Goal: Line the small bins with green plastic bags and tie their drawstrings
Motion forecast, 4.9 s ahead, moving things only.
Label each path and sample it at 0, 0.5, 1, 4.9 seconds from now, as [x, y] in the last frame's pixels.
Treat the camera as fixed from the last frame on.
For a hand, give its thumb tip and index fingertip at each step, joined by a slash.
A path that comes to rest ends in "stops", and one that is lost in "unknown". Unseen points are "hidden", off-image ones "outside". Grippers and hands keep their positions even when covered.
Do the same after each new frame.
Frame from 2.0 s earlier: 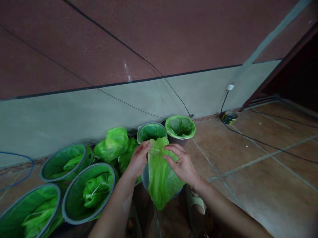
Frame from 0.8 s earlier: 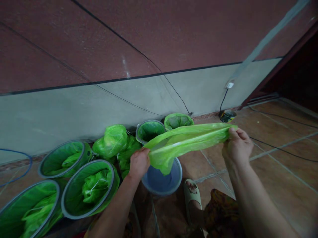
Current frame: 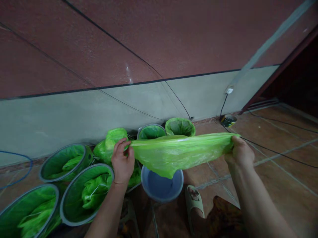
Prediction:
green plastic drawstring bag: [179, 152] [175, 155] [176, 149] [165, 173]
left hand: [130, 147]/[132, 143] [129, 151]/[131, 149] [130, 156]/[131, 146] unknown

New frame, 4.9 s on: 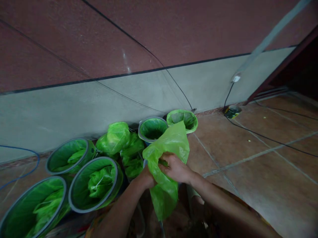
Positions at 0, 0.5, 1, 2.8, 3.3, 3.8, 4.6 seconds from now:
green plastic drawstring bag: [166, 165] [164, 169] [150, 153] [140, 167] [152, 149] [153, 151] [152, 144]
right hand: [158, 166]/[155, 166] [169, 144]/[164, 153] [194, 148]/[195, 153] [172, 152]/[173, 146] [193, 145]/[188, 137] [191, 137]/[190, 131] [196, 131]/[195, 132]

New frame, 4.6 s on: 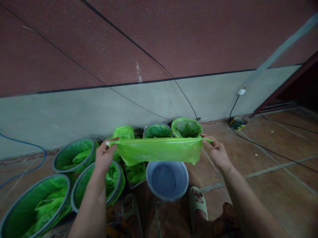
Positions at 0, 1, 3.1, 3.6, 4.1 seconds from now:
green plastic drawstring bag: [159, 150] [165, 161] [160, 155] [156, 171] [171, 179]
left hand: [118, 144]/[118, 142] [130, 145]/[130, 145] unknown
right hand: [203, 140]/[201, 141] [203, 140]/[202, 143] [195, 154]/[191, 151] [184, 168]/[182, 168] [173, 180]/[169, 173]

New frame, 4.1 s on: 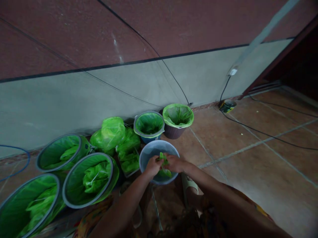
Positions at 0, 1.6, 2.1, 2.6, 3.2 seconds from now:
right hand: [164, 167]/[161, 160] [169, 165]/[166, 156] [167, 151]/[166, 156] unknown

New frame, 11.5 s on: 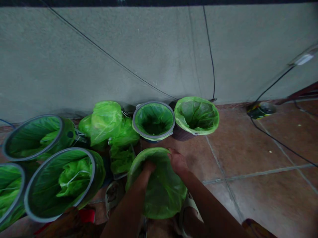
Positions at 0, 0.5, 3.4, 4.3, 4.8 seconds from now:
right hand: [168, 154]/[167, 150] [159, 151]/[157, 149] [169, 151]/[166, 147] [175, 153]/[172, 151] [172, 156]/[172, 149]

